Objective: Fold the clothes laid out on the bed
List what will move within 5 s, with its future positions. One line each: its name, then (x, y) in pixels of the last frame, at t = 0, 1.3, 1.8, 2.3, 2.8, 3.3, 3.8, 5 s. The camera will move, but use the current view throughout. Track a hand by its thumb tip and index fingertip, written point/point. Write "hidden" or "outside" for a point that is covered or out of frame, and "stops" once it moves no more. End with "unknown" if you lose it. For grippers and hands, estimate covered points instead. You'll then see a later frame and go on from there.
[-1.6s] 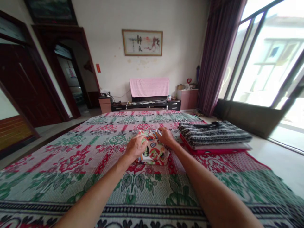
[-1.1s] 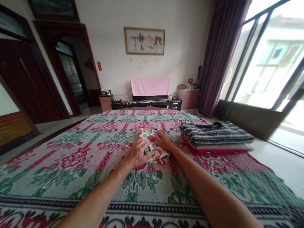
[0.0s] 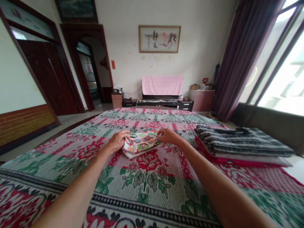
white shirt with colorful cartoon print: (142, 143) (136, 147) (138, 141) (139, 144) stops
left hand: (125, 141)/(130, 142) (114, 150)/(118, 151) (121, 126)/(123, 125) (122, 139)/(124, 139) (122, 142)/(128, 139) (122, 140)/(126, 137) (123, 142)/(127, 138) (125, 139)/(126, 137)
right hand: (159, 138)/(157, 136) (158, 149)/(155, 151) (154, 122)/(151, 123) (158, 136)/(155, 134) (154, 139)/(149, 139) (154, 137)/(149, 136) (141, 142)/(138, 139) (148, 138)/(148, 134)

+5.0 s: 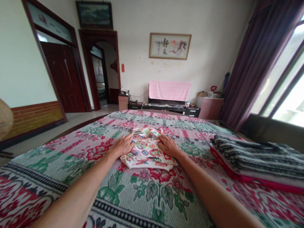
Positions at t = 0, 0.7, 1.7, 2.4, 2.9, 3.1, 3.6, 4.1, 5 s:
left hand: (134, 143)/(135, 141) (134, 143)/(135, 139) (129, 144)/(135, 144) (128, 141)/(133, 141) (127, 142)/(133, 137) (127, 141)/(133, 138) (135, 137)/(137, 136) (134, 135)/(137, 136) (139, 139)/(140, 141)
right hand: (159, 144)/(158, 140) (161, 142)/(160, 138) (171, 147)/(164, 149) (161, 141)/(158, 141) (158, 144)/(158, 139) (161, 140)/(159, 139) (160, 137)/(158, 137) (162, 136)/(158, 137) (157, 140)/(152, 140)

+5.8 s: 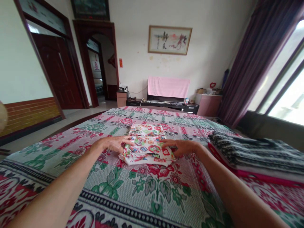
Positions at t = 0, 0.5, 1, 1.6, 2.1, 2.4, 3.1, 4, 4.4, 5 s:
white shirt with colorful cartoon print: (147, 146) (149, 144) (148, 150) (147, 137) (148, 137) (148, 138) (151, 154) (150, 151) (149, 143) (152, 150)
left hand: (121, 152)/(134, 145) (128, 145)/(133, 149) (124, 150)/(131, 152) (133, 131)/(130, 128) (131, 136)/(131, 129) (136, 139)/(132, 131) (130, 138)/(132, 137) (136, 138)/(133, 138) (132, 131)/(135, 126) (135, 137)/(136, 135)
right hand: (177, 154)/(162, 149) (169, 150)/(164, 151) unknown

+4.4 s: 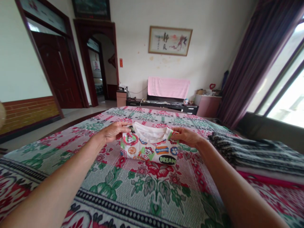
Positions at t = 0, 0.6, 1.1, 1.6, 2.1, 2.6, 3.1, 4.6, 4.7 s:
white shirt with colorful cartoon print: (149, 144) (151, 150) (150, 151) (149, 150) (149, 150) (148, 150) (149, 150) (153, 148) (165, 140)
left hand: (132, 131)/(134, 126) (135, 137)/(135, 135) (135, 141)/(135, 137) (134, 137)/(132, 134) (129, 144)/(125, 152) (133, 148)/(126, 152) (134, 145)/(128, 150) (136, 144)/(138, 139) (148, 139)/(148, 132)
right hand: (171, 137)/(166, 133) (168, 140)/(166, 138) (165, 143)/(164, 141) (170, 145)/(169, 140) (172, 150)/(173, 157) (170, 154)/(172, 156) (172, 152)/(172, 155) (180, 146)/(175, 143) (194, 137)/(188, 134)

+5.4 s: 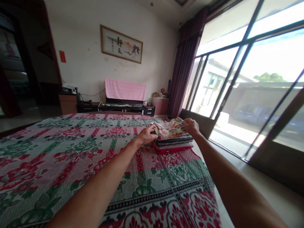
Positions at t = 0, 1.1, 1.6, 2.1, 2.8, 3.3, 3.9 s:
left hand: (157, 136)/(158, 126) (88, 159)/(91, 158) stops
right hand: (185, 123)/(183, 121) (128, 155)/(124, 156) (128, 155)/(124, 156) (129, 154)/(124, 155) (129, 155)/(124, 156) (129, 154)/(124, 156) (142, 138)/(138, 134)

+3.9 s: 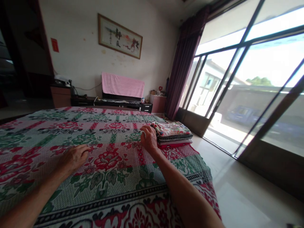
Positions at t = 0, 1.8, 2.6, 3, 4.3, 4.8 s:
white shirt with colorful cartoon print: (172, 129) hidden (120, 156) (107, 152) stops
stack of striped, grey and red clothes: (173, 138) (173, 138) (173, 138) (173, 138) (172, 132) (137, 125)
left hand: (87, 152)/(91, 150) (87, 150)/(90, 144) (114, 158)/(119, 149) (82, 144)/(88, 135) (162, 141)/(160, 136) (123, 130)/(124, 125)

